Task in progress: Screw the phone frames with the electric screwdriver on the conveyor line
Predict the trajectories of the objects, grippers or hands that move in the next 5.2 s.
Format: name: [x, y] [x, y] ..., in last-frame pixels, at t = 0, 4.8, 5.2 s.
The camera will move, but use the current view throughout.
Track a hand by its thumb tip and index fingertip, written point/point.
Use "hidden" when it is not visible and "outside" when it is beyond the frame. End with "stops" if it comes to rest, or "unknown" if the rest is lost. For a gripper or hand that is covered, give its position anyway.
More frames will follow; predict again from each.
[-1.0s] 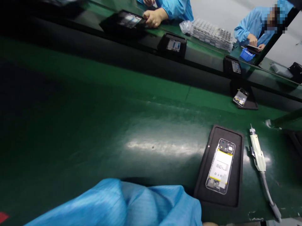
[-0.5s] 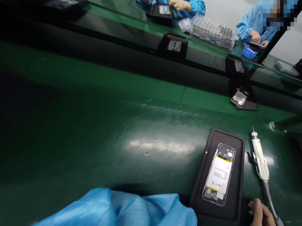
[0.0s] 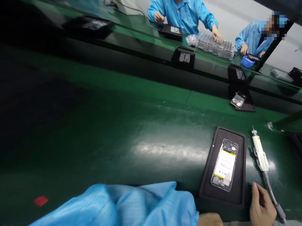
open-backed phone with white battery: [225, 164] [196, 132] [203, 140]
left hand: outside [202, 128]/[200, 123] [211, 139]/[207, 131]
right hand: [254, 186]/[253, 185] [233, 184]/[236, 174] [239, 177]/[241, 167]

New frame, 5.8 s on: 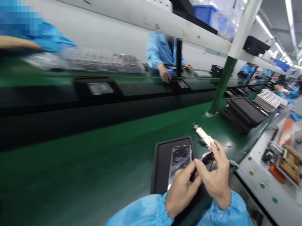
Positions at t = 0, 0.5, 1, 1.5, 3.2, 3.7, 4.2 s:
open-backed phone with white battery: [206, 161] [298, 154] [296, 158] [294, 163] hidden hidden hidden
phone with scuffed screen film: [180, 164] [180, 164] [180, 164] [180, 164] [176, 167] [177, 168] [174, 170]
left hand: [204, 171]/[205, 170] [169, 154]/[170, 146] unknown
right hand: [197, 163]/[209, 143] [301, 139]/outside unknown

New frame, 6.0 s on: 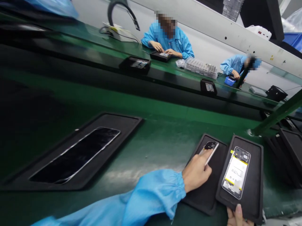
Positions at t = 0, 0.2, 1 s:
phone with scuffed screen film: [208, 154] [210, 164] [208, 156]
phone with yellow tab and white label: [236, 172] [238, 173] [233, 160]
left hand: [207, 166]/[217, 149] [207, 159]/[209, 142] [235, 162]/[234, 142]
right hand: [230, 204]/[242, 201] [236, 208]/[245, 199] [237, 203]/[248, 199]

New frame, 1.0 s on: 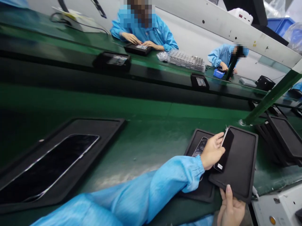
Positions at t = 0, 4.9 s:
left hand: [227, 151]/[225, 133] [182, 152]/[182, 142]
right hand: [231, 187]/[241, 181] [190, 170]/[194, 161]

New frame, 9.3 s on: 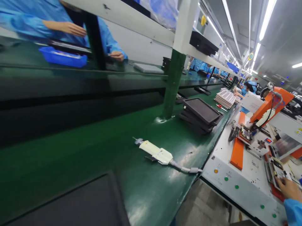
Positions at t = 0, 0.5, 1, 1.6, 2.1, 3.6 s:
phone with yellow tab: [278, 172] [247, 167] [187, 159] outside outside outside

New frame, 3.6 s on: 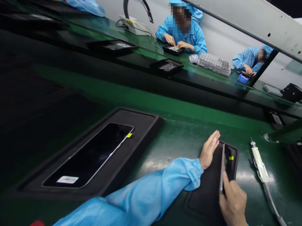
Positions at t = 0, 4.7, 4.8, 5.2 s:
phone with yellow tab: [226, 168] hidden hidden [108, 143]
phone with yellow tab: hidden hidden [223, 161] [232, 160]

